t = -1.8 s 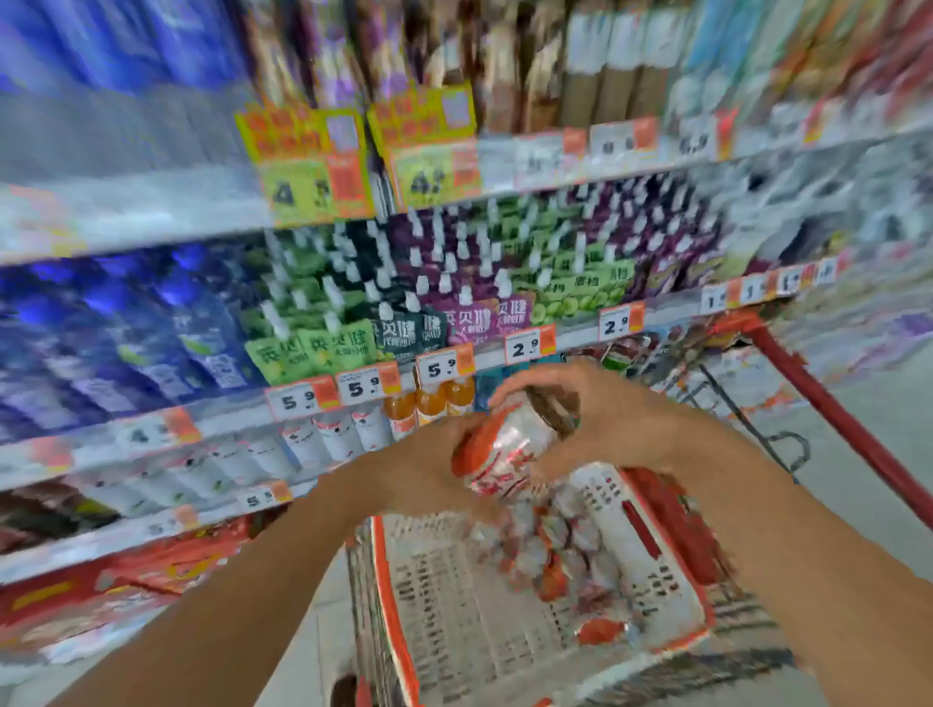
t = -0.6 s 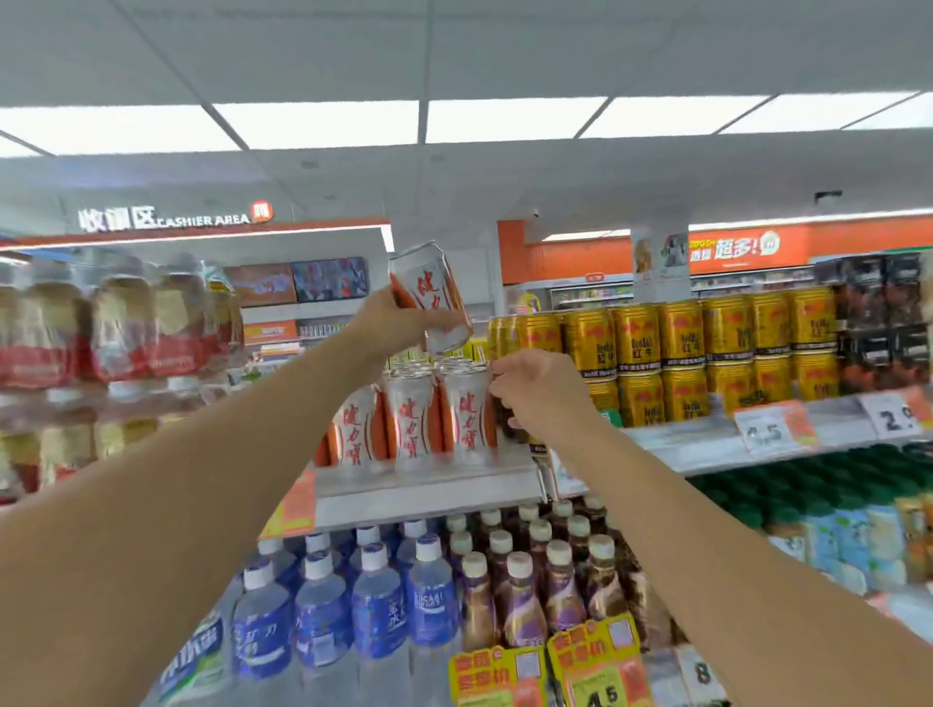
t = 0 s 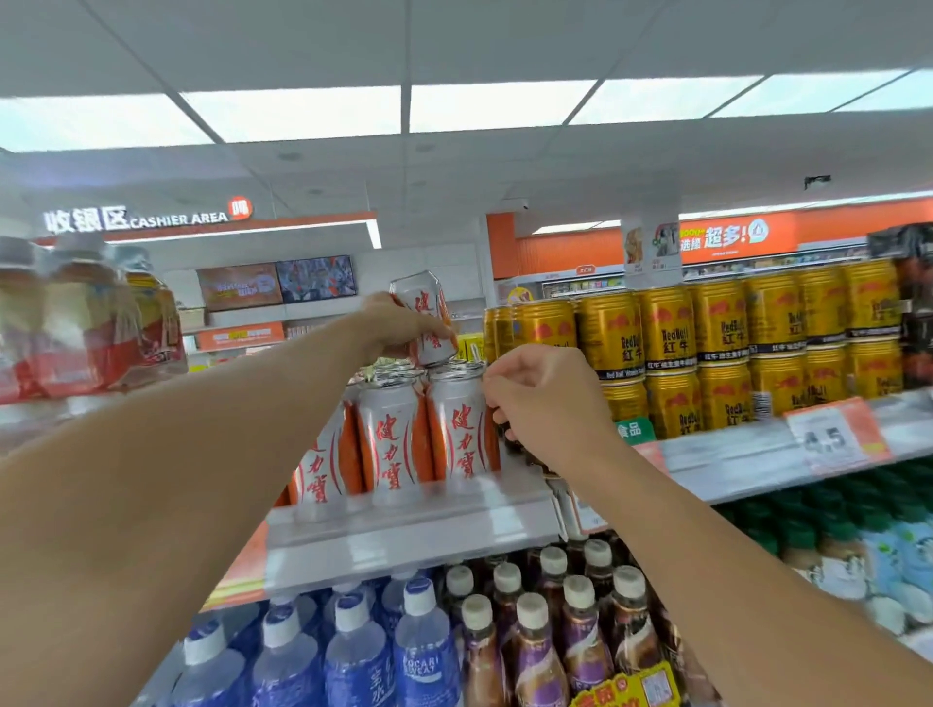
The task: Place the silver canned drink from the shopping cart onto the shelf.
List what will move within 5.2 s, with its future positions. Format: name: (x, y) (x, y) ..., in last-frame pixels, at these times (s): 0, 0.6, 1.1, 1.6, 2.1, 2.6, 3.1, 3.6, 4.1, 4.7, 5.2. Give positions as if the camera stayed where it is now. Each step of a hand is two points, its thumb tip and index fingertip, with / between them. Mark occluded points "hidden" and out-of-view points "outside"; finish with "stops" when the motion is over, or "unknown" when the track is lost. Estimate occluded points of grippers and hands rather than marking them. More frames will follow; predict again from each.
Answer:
silver and orange drink can: (424, 318) (432, 317) (433, 318) (435, 318) (452, 345) hidden hidden hidden hidden hidden hidden
silver and orange drink can: hidden hidden hidden hidden hidden hidden hidden hidden hidden (408, 264) (432, 301)
left hand: (455, 335)/(430, 322) (460, 334)/(438, 324) (460, 337)/(440, 335) (469, 333)/(428, 323) (505, 415)/(493, 381) outside outside outside outside (449, 291)/(428, 282) (456, 317)/(441, 302)
right hand: (492, 379)/(483, 378) (488, 366)/(481, 366) (487, 381)/(480, 380) (495, 388)/(489, 384) (607, 619)/(599, 627) outside unknown

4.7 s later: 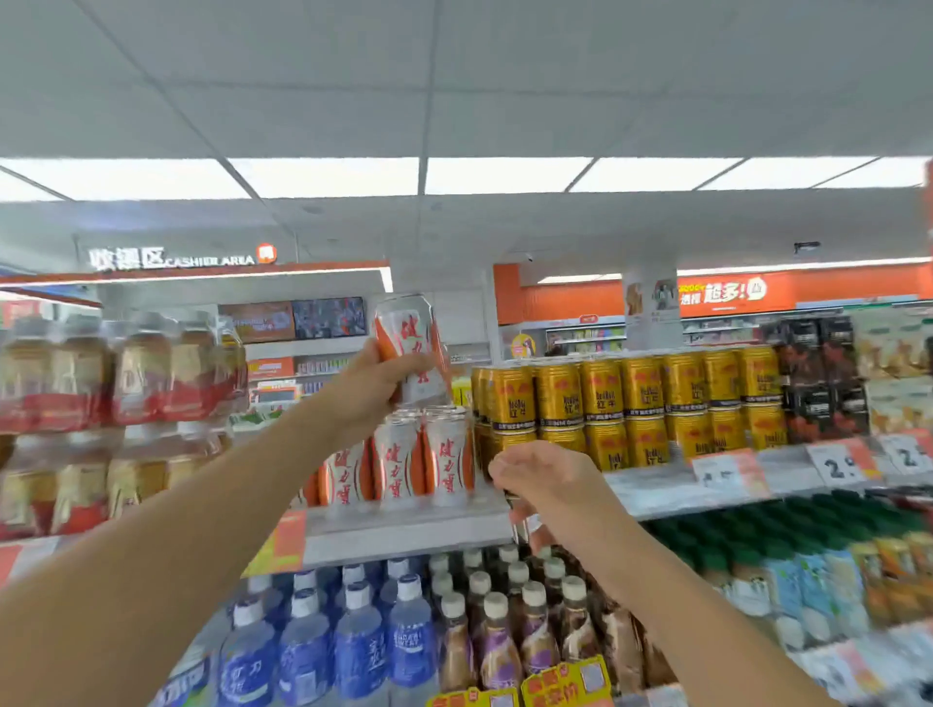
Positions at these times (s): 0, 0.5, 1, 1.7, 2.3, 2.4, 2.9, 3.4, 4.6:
silver and orange drink can: (410, 348) (427, 360) (432, 371) (434, 371) hidden hidden hidden hidden hidden
silver and orange drink can: outside outside outside outside outside outside outside outside (433, 357)
left hand: (434, 362)/(422, 356) (445, 372)/(435, 359) (447, 380)/(436, 370) (452, 381)/(425, 360) (526, 556)/(522, 545) outside outside outside (459, 375)/(438, 352)
right hand: (490, 463)/(492, 465) (476, 446)/(475, 446) (478, 475)/(477, 477) (487, 495)/(485, 495) outside outside outside outside (465, 428)/(472, 441)

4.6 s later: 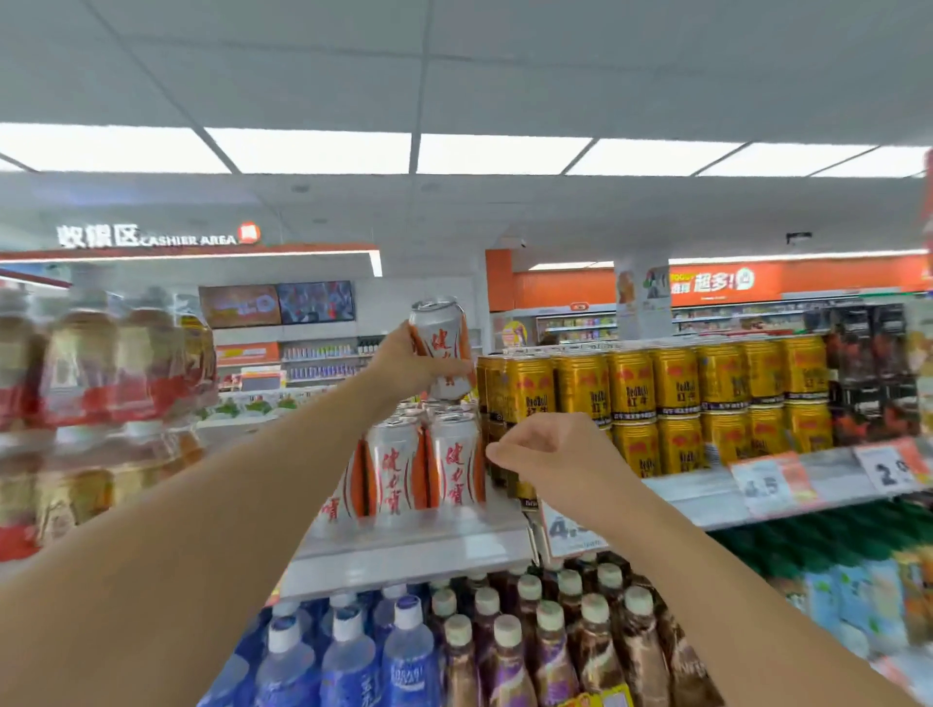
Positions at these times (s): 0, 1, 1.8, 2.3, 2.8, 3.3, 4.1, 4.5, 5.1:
silver and orange drink can: (442, 348) (452, 365) hidden hidden hidden (471, 401) hidden hidden hidden
silver and orange drink can: hidden hidden outside outside outside (502, 558) (447, 363) (449, 363) (453, 358)
left hand: (472, 371)/(447, 343) (478, 383)/(428, 349) outside outside outside (564, 660)/(528, 560) (478, 374)/(455, 359) (477, 375)/(459, 360) (483, 376)/(441, 347)
right hand: (487, 439)/(495, 455) (508, 480)/(512, 490) outside outside outside (492, 606)/(493, 553) (508, 433)/(512, 425) (505, 451)/(507, 444) (535, 500)/(536, 490)

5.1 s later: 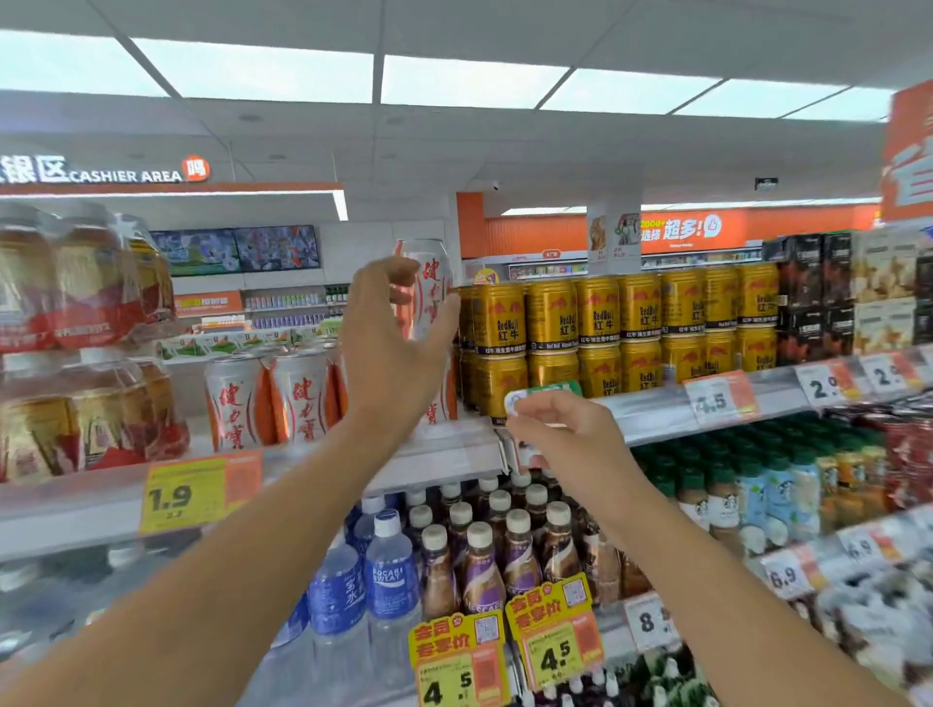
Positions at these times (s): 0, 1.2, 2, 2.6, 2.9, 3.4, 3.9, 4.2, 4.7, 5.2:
silver and orange drink can: hidden outside outside (330, 282) (345, 295) (355, 304) stops
left hand: (457, 294)/(415, 266) outside outside/(470, 684) (366, 276)/(362, 283) (374, 293)/(364, 295) (380, 304)/(377, 302) stops
right hand: (508, 416)/(509, 407) outside (450, 658)/(457, 632) (383, 434)/(406, 467) (399, 424)/(425, 460) (420, 455)/(445, 482) (395, 426)/(414, 455) (375, 416)/(397, 445) (373, 418)/(398, 442) (376, 423)/(401, 450)

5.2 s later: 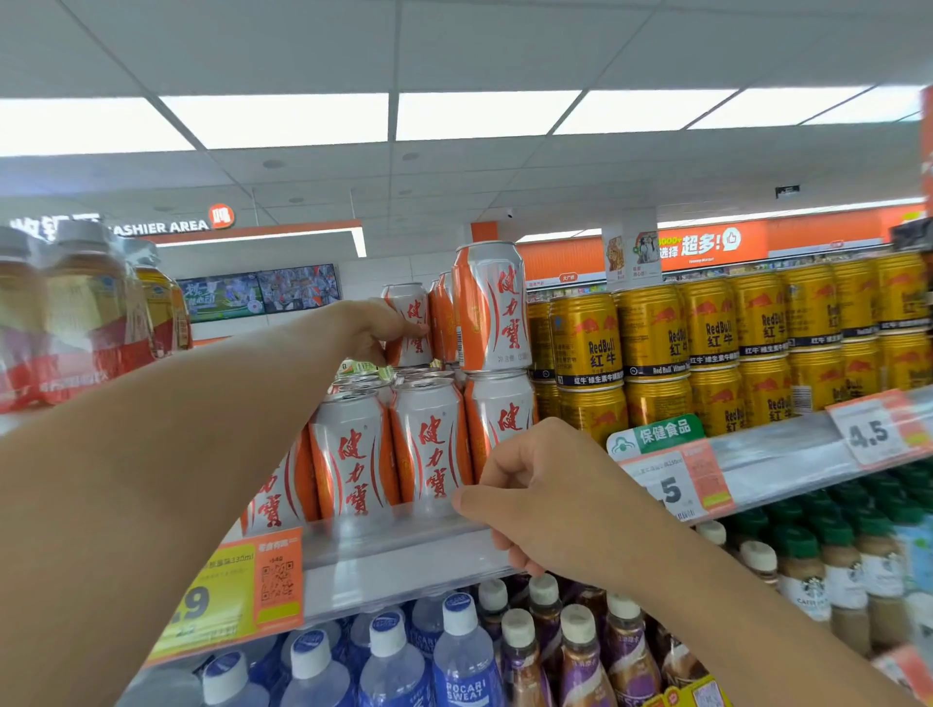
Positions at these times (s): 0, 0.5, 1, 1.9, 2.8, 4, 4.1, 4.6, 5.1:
silver and orange drink can: outside outside outside outside (439, 425) (401, 326) (406, 325) (414, 324) (413, 324)
right hand: (452, 486)/(488, 522) (469, 469)/(504, 509) outside outside (635, 613)/(633, 587) (546, 437)/(552, 448) (550, 441)/(555, 452) (576, 457)/(580, 471) (579, 469)/(586, 482)

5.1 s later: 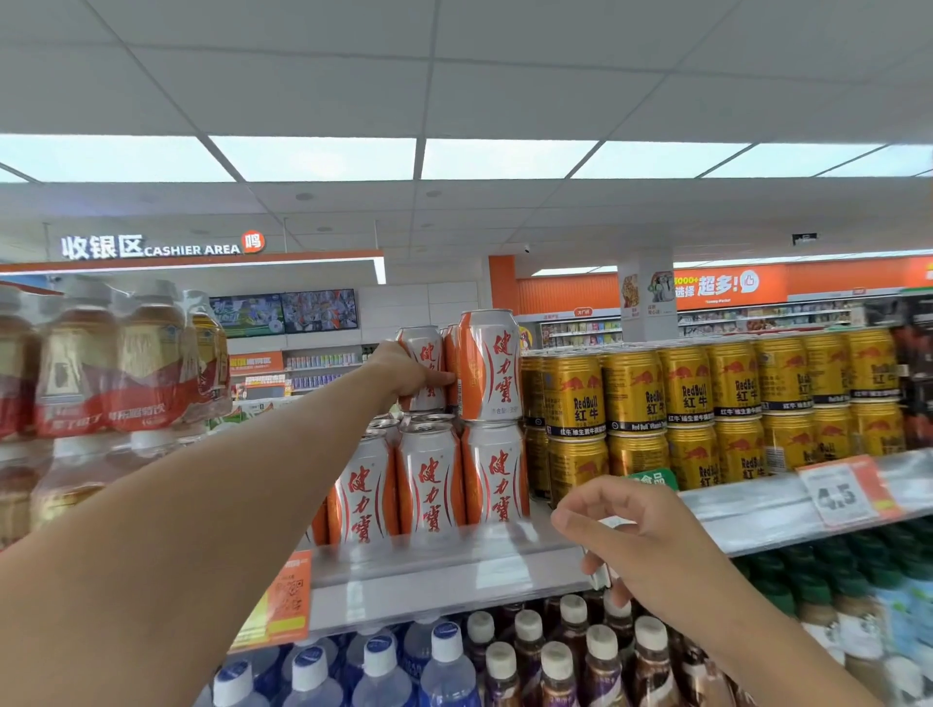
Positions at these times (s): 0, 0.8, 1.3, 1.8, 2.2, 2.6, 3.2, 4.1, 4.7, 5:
silver and orange drink can: (421, 369) hidden hidden hidden (483, 461) hidden hidden hidden hidden hidden
silver and orange drink can: outside outside outside outside (501, 706) (399, 358) (416, 371) (429, 369) (427, 365) hidden
left hand: (455, 379)/(431, 374) outside outside outside outside/(542, 697) (439, 363)/(422, 358) (446, 376)/(429, 367) (461, 373)/(428, 363) (429, 383)/(374, 345) outside
right hand: (550, 515)/(555, 528) outside outside outside outside (501, 516)/(520, 537) (485, 478)/(503, 493) (510, 506)/(525, 524) (570, 559)/(582, 576) outside

